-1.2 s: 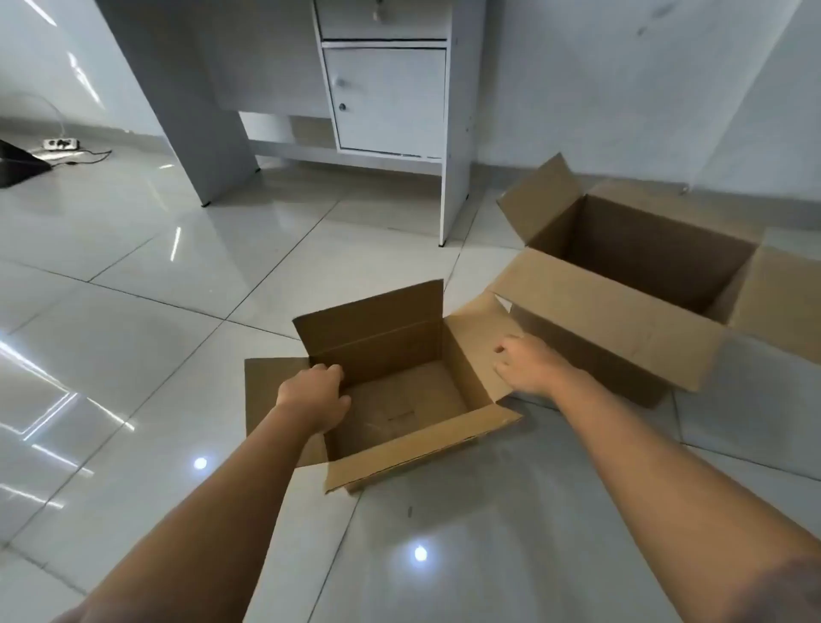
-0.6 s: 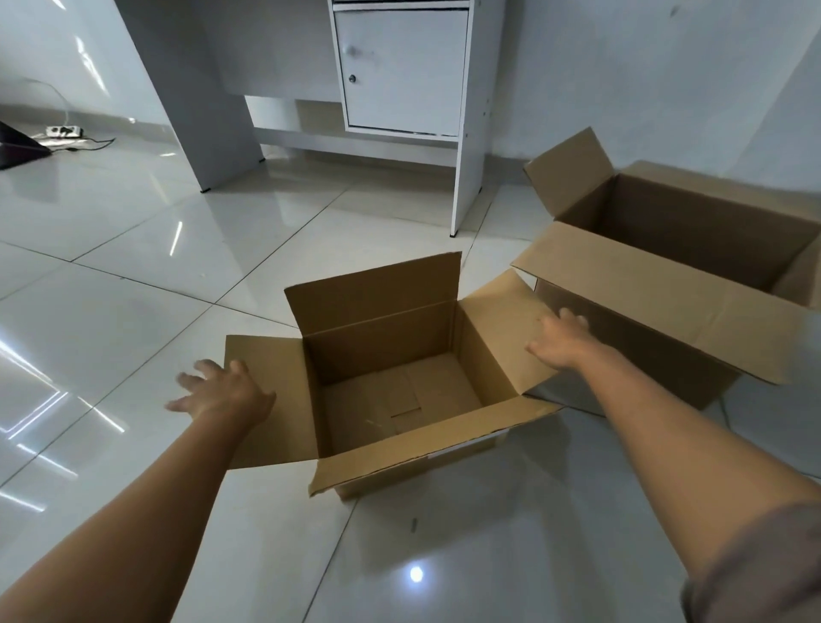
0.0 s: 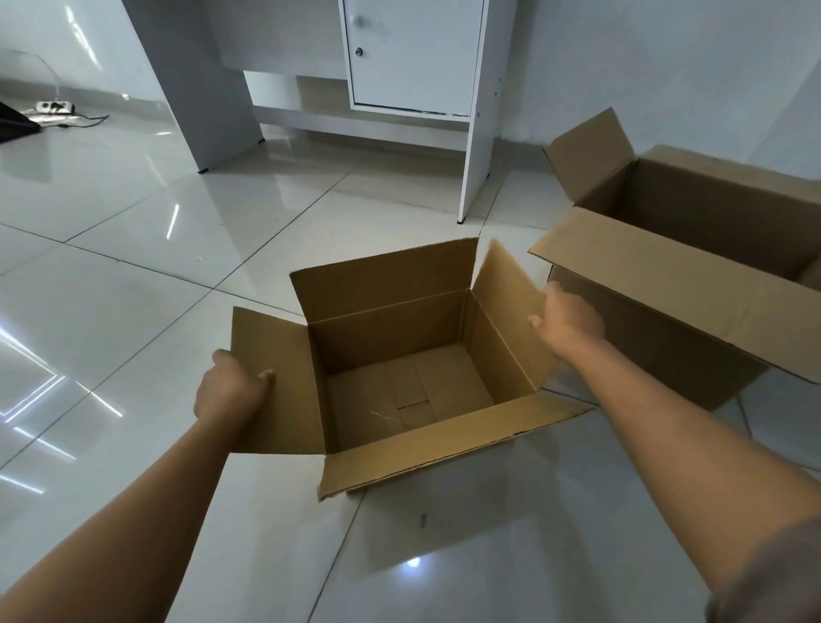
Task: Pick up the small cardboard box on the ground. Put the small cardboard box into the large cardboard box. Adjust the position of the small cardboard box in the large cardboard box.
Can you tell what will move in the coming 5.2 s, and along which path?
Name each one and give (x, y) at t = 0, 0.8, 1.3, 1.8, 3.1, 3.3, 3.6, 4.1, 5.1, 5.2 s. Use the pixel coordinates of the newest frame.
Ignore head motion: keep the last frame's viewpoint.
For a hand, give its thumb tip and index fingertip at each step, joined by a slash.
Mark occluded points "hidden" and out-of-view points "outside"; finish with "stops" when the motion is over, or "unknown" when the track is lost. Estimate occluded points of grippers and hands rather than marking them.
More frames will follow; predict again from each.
small cardboard box: (400, 372) (409, 204) outside outside (724, 195) (725, 194) (726, 199) (720, 181) (642, 135) (635, 131)
large cardboard box: (699, 263) (699, 263) (699, 263) (699, 263) (699, 263) (699, 263) (699, 263) (665, 262) (610, 191) (604, 186)
left hand: (271, 372)/(231, 365) (189, 115)/(161, 113) outside outside (627, 136)/(628, 138) (639, 130)/(627, 137) (649, 210)/(629, 198) (635, 222)/(618, 214) (595, 162)/(581, 156) (590, 158)/(577, 152)
right hand: (534, 315)/(551, 300) (632, 120)/(631, 132) outside outside outside outside (796, 239)/outside (755, 255)/(780, 280) (674, 185)/(703, 183) (668, 179)/(695, 176)

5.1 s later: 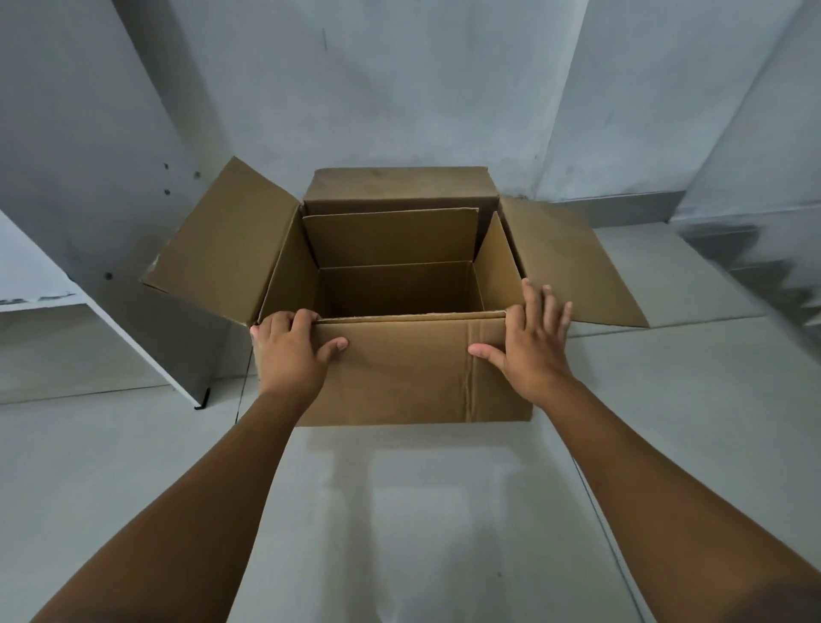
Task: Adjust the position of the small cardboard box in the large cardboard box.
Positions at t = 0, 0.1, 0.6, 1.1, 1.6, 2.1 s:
small cardboard box: (395, 270) (385, 258) (314, 223) (308, 224) (262, 230) (265, 231)
large cardboard box: (398, 302) (389, 289) (322, 252) (317, 260) (277, 262) (277, 263)
left hand: (339, 333)/(317, 317) (332, 320)/(310, 305) (268, 283)/(248, 275) (198, 254)/(161, 248) (191, 279)/(127, 263) (232, 285)/(167, 263)
right hand: (471, 342)/(507, 318) (458, 325)/(492, 302) (383, 284)/(413, 265) (378, 284)/(401, 259) (330, 290)/(359, 267) (329, 288)/(356, 240)

